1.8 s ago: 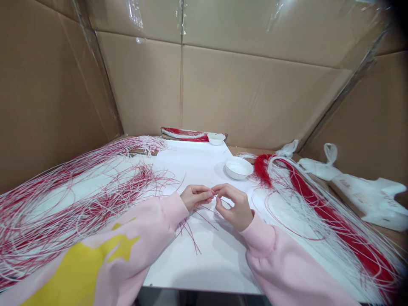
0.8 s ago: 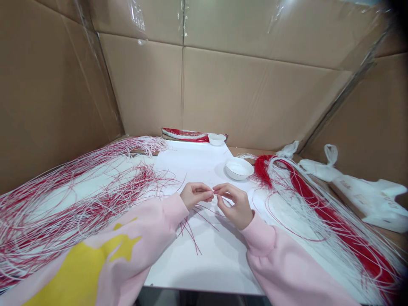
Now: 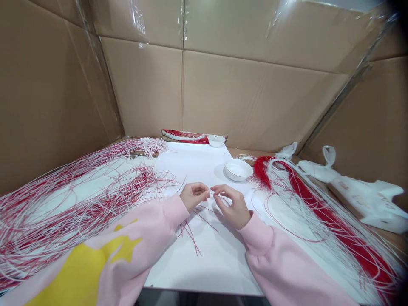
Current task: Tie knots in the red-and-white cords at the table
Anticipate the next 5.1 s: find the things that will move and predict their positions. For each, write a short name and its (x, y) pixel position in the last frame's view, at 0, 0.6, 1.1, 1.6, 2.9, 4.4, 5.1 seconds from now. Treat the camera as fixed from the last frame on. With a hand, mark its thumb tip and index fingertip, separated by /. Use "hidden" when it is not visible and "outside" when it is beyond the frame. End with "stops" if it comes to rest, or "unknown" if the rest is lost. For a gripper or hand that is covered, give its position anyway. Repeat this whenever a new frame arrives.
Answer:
small bunch of red-and-white cords: (208, 193) (196, 187) (197, 188) (204, 198) (209, 198) stops
left hand: (213, 193)/(209, 194) (200, 184)/(203, 182) (200, 186)/(203, 184) (209, 203)/(201, 201) (212, 193)/(212, 195) (213, 194)/(213, 194) (214, 198)/(213, 195)
right hand: (217, 197)/(215, 197) (216, 193)/(210, 190) (215, 199)/(211, 201) (212, 201)/(211, 203) (218, 200)/(219, 202) stops

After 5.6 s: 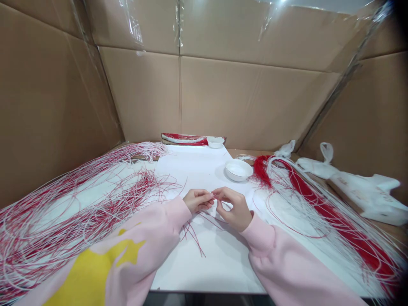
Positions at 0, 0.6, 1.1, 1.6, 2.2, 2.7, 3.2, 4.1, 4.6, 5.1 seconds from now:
small bunch of red-and-white cords: (212, 198) (211, 198) (212, 196) (213, 197) (213, 197) (213, 198) (213, 196) (209, 196) (199, 191) (200, 193)
left hand: (214, 195)/(213, 199) (214, 195)/(213, 199) (216, 197)/(213, 196) (216, 198)/(215, 197) (216, 199)/(215, 197) (216, 199)/(216, 198) (215, 199)/(214, 196) (211, 197)/(209, 198) (203, 188)/(205, 187) (203, 191)/(206, 190)
right hand: (219, 204)/(219, 205) (219, 203)/(218, 204) (219, 200)/(221, 202) (218, 201)/(220, 203) (219, 201)/(220, 204) (219, 202)/(221, 204) (217, 201)/(219, 204) (217, 199)/(215, 200) (222, 194)/(217, 194) (218, 204)/(213, 206)

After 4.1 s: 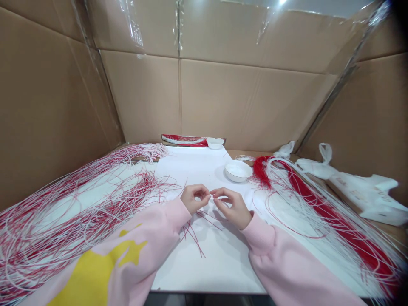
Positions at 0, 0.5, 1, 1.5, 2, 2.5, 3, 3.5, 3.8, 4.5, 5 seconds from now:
small bunch of red-and-white cords: (209, 196) (199, 192) (200, 194) (201, 205) (203, 204) (205, 201) (211, 194) stops
left hand: (211, 198)/(209, 198) (203, 189)/(205, 188) (203, 192)/(205, 191) (208, 203)/(203, 199) (206, 201)/(205, 202) (207, 198)/(207, 200) (211, 193)/(210, 191) stops

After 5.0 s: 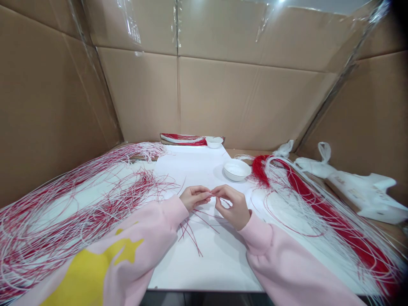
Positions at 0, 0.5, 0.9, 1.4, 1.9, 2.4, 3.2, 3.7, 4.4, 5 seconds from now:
small bunch of red-and-white cords: (210, 196) (210, 196) (209, 197) (209, 197) (209, 196) (209, 195) (201, 194) stops
left hand: (210, 194)/(210, 192) (210, 195)/(210, 193) (212, 196)/(211, 194) (212, 196)/(211, 194) (212, 194)/(212, 193) (214, 197)/(211, 197) (208, 189)/(206, 191) (205, 186)/(204, 189) stops

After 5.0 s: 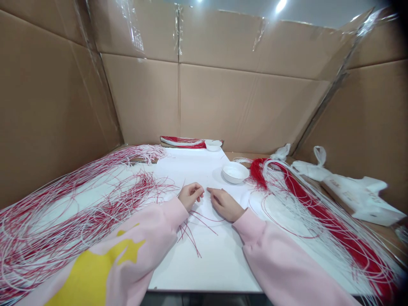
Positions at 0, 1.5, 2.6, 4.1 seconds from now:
small bunch of red-and-white cords: (200, 196) (201, 203) (206, 196) (208, 198)
left hand: (204, 189)/(203, 193) (204, 202)/(201, 202) (209, 195)/(208, 195) (209, 199)/(207, 196)

